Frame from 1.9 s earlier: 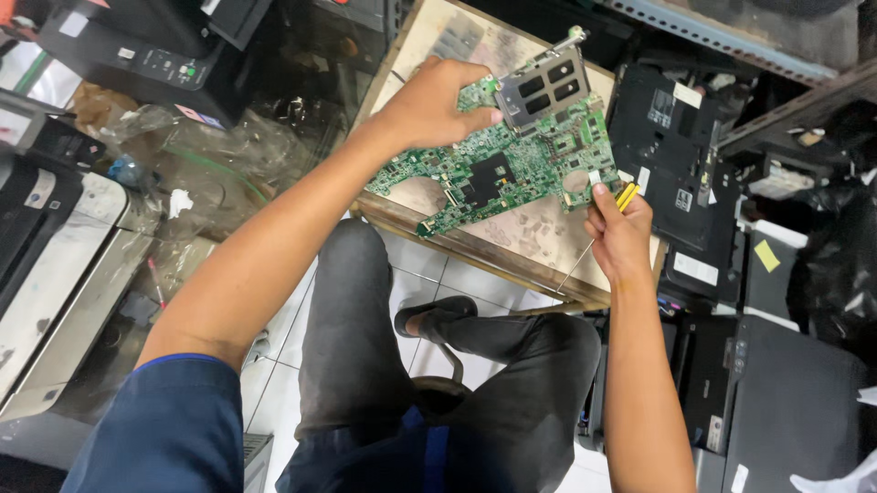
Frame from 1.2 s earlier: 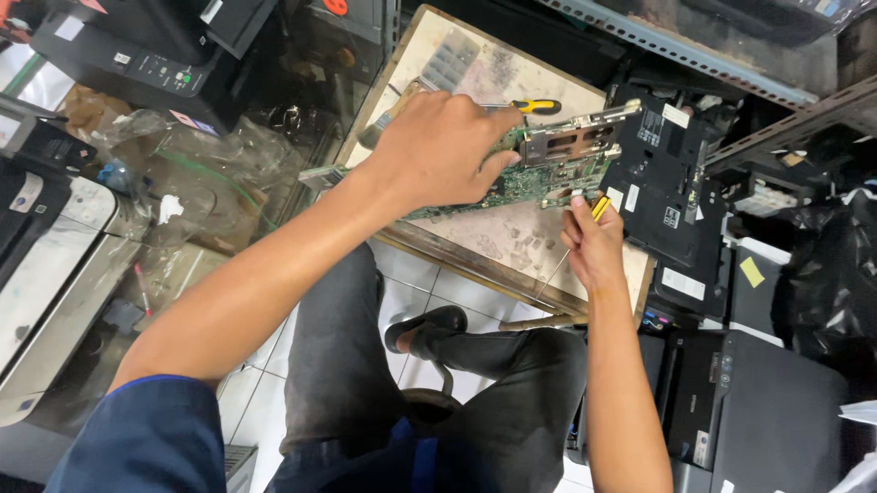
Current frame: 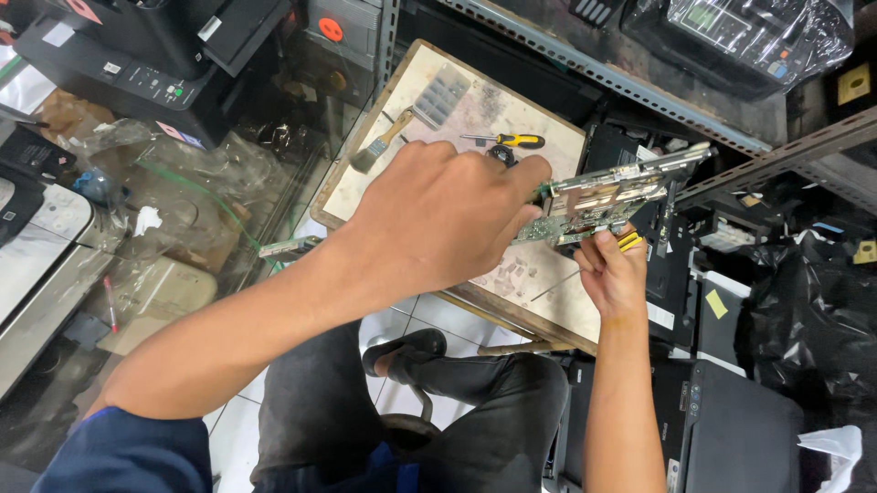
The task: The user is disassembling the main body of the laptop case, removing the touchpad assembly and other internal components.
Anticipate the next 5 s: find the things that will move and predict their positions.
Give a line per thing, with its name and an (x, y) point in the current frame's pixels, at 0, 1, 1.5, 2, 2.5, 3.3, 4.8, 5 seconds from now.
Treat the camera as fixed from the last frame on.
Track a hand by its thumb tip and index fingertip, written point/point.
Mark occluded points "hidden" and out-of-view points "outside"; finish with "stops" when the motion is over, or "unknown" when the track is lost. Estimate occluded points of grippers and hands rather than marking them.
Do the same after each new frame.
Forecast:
green laptop motherboard: (537, 219) (491, 199) (486, 187) (503, 189) (471, 181) (499, 187) (451, 236) (451, 236)
thin screwdriver with yellow black-striped handle: (619, 245) (699, 214) (705, 209) (630, 220) (630, 233) (656, 225) (576, 278) (567, 277)
left hand: (528, 209)/(511, 180) (545, 266)/(541, 263) (535, 259)/(531, 258) (495, 194)/(497, 182) (497, 151)/(495, 111) (483, 187)/(495, 187) (476, 298)/(486, 281) (476, 297)/(485, 279)
right hand: (597, 233)/(618, 243) (653, 189)/(691, 162) (663, 177)/(703, 155) (586, 195)/(598, 178) (596, 206)/(602, 201) (634, 187)/(628, 180) (571, 263)/(573, 272) (559, 263)/(562, 272)

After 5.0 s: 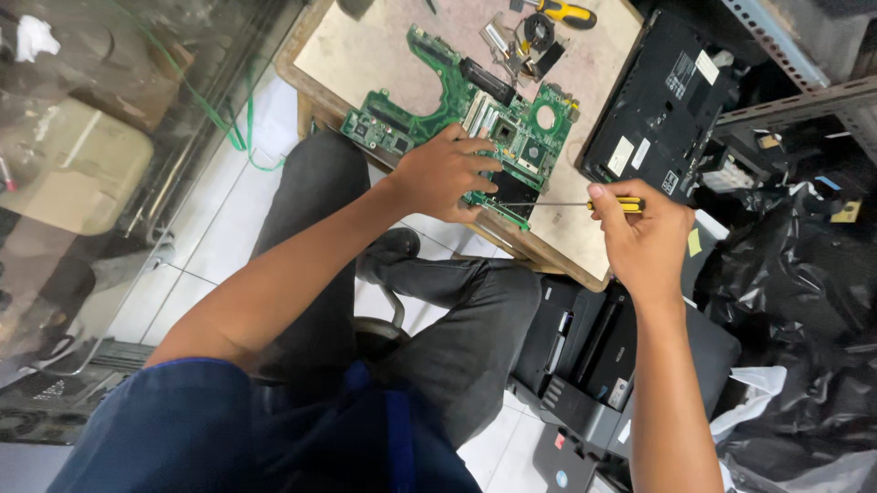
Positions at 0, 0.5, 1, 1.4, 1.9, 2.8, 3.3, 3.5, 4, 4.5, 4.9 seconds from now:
thin screwdriver with yellow black-striped handle: (600, 204) (588, 199) (558, 188) (565, 196) (563, 190) (566, 182) (561, 189) (575, 184) (628, 195) (629, 204) (634, 213)
left hand: (478, 208)/(492, 189) (479, 211)/(493, 188) (524, 204)/(538, 203) (535, 206)/(536, 204) (538, 212)/(536, 195) (552, 202)/(513, 183) (536, 206)/(536, 189) (504, 204)/(519, 184) (471, 181)/(470, 194) (488, 180)/(479, 189) (490, 205)/(484, 185)
right hand: (596, 186)/(596, 197) (578, 183)/(580, 193) (538, 184)/(542, 183) (555, 202)/(546, 198) (570, 202)/(551, 192) (566, 192)/(558, 178) (561, 195)/(550, 187) (577, 189)/(567, 181) (625, 201)/(625, 191) (625, 209)/(629, 202) (630, 219)/(633, 206)

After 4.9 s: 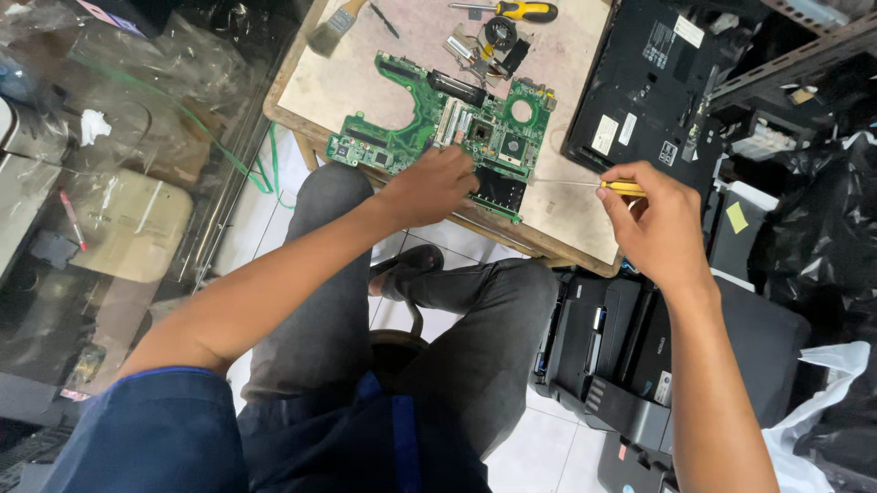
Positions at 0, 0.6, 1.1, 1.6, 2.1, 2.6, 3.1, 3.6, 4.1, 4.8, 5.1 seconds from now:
thin screwdriver with yellow black-striped handle: (606, 185) (562, 179) (549, 164) (543, 161) (539, 159) (480, 84) (463, 79) (429, 75) stops
left hand: (476, 203)/(465, 184) (472, 193)/(483, 182) (490, 187)/(500, 196) (490, 187)/(501, 194) (501, 195)/(503, 184) (480, 151)/(481, 139) (485, 142)/(484, 130) (469, 131)/(467, 120) stops
right hand: (603, 192)/(603, 178) (558, 181)/(558, 171) (545, 166)/(549, 165) (540, 164)/(543, 160) (531, 156)/(528, 156) (498, 191)/(497, 170) (495, 186)/(492, 182) (477, 180)/(476, 164) (474, 173)/(479, 175) (472, 189)/(472, 175) (477, 187)/(472, 177)

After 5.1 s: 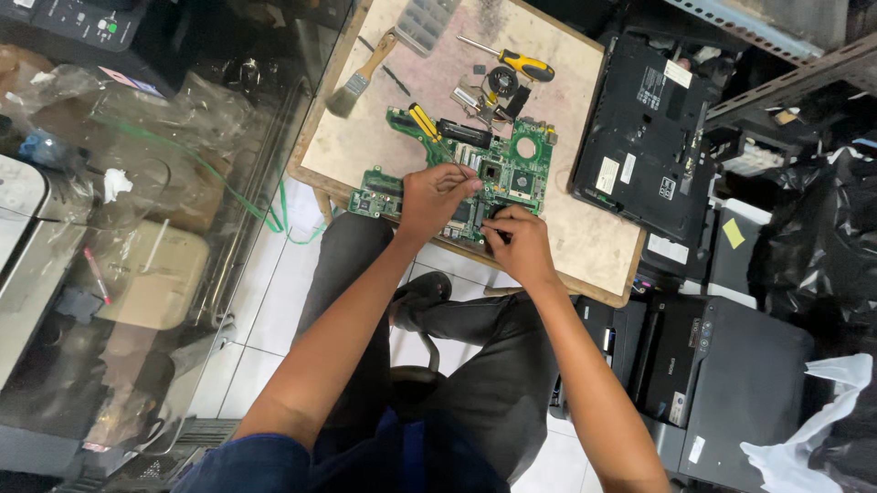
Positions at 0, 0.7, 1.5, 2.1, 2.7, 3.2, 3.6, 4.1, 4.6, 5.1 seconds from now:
thin screwdriver with yellow black-striped handle: (434, 137) (551, 162) (552, 189) (613, 183) (696, 237) (707, 268) (613, 250) (598, 242) (594, 242) (602, 245)
left hand: (478, 180)/(474, 171) (519, 209)/(530, 198) (513, 220)/(523, 205) (498, 220)/(510, 198) (543, 213)/(545, 228) (523, 196)/(534, 185) (494, 212)/(503, 192) stops
right hand: (485, 230)/(480, 222) (543, 213)/(570, 178) (543, 187)/(540, 192) (601, 178)/(594, 180) (685, 228)/(679, 233) (711, 249)/(686, 259) (601, 238)/(604, 250) (587, 228)/(602, 237) (582, 230)/(599, 239) (592, 232)/(607, 242)

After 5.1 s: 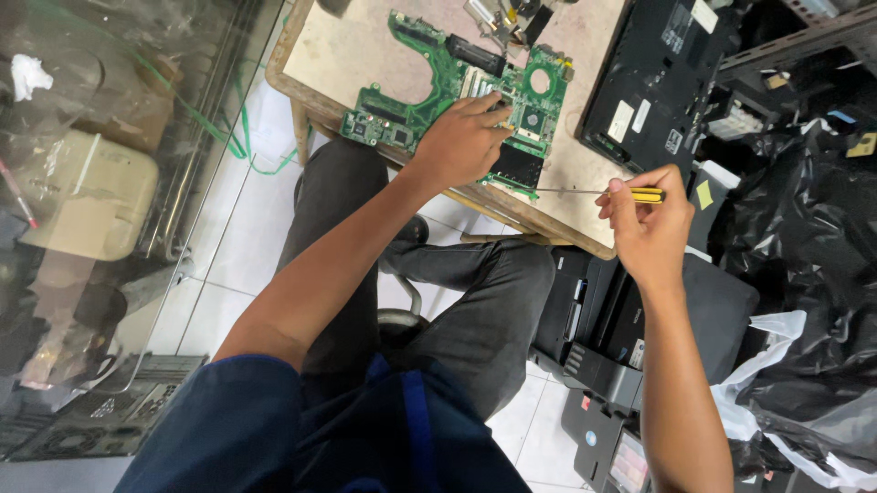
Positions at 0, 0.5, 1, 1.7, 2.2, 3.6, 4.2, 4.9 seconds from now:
thin screwdriver with yellow black-striped handle: (623, 194) (617, 187) (620, 172) (608, 172) (592, 176) (611, 186) (601, 188) (596, 195)
left hand: (500, 143)/(510, 133) (521, 191)/(531, 182) (533, 191)/(543, 189) (530, 188)/(545, 187) (546, 194)/(551, 189) (565, 191)/(573, 195) (562, 193)/(570, 195) (561, 198)/(565, 196)
right hand: (616, 179)/(629, 191) (607, 172)/(617, 180) (611, 156)/(623, 163) (595, 162)/(614, 163) (594, 159)/(590, 169) (602, 193)/(611, 168) (602, 203)/(612, 209) (601, 188)/(613, 219)

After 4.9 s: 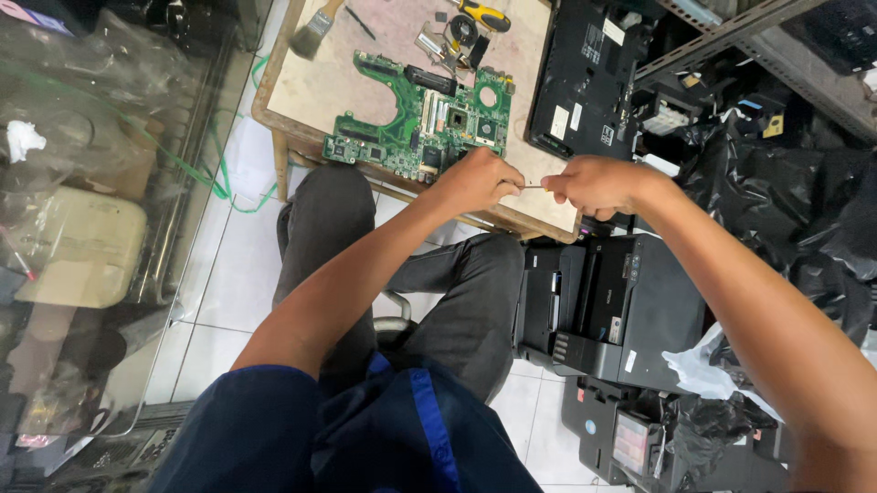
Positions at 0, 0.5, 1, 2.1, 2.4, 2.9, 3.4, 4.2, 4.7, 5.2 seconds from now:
thin screwdriver with yellow black-striped handle: (545, 185) (536, 174) (546, 181) (526, 174) (539, 183) (521, 173) (540, 172) (542, 184) (529, 182) hidden
left hand: (518, 193)/(522, 192) (513, 187)/(516, 183) (513, 192)/(517, 188) (512, 186)/(514, 182) (512, 192)/(517, 188) (521, 192)/(514, 187) (522, 188)/(530, 187) (519, 198)/(519, 191) (532, 195)/(531, 189) (535, 187)/(538, 205)
right hand: (548, 178)/(562, 203) (544, 178)/(545, 174) (530, 181)/(538, 166) (532, 176)/(529, 172) (536, 193)/(538, 178) (536, 178)/(536, 177) (541, 168)/(545, 165) (547, 176)/(549, 161) (534, 185)/(540, 180) (546, 193)/(567, 226)

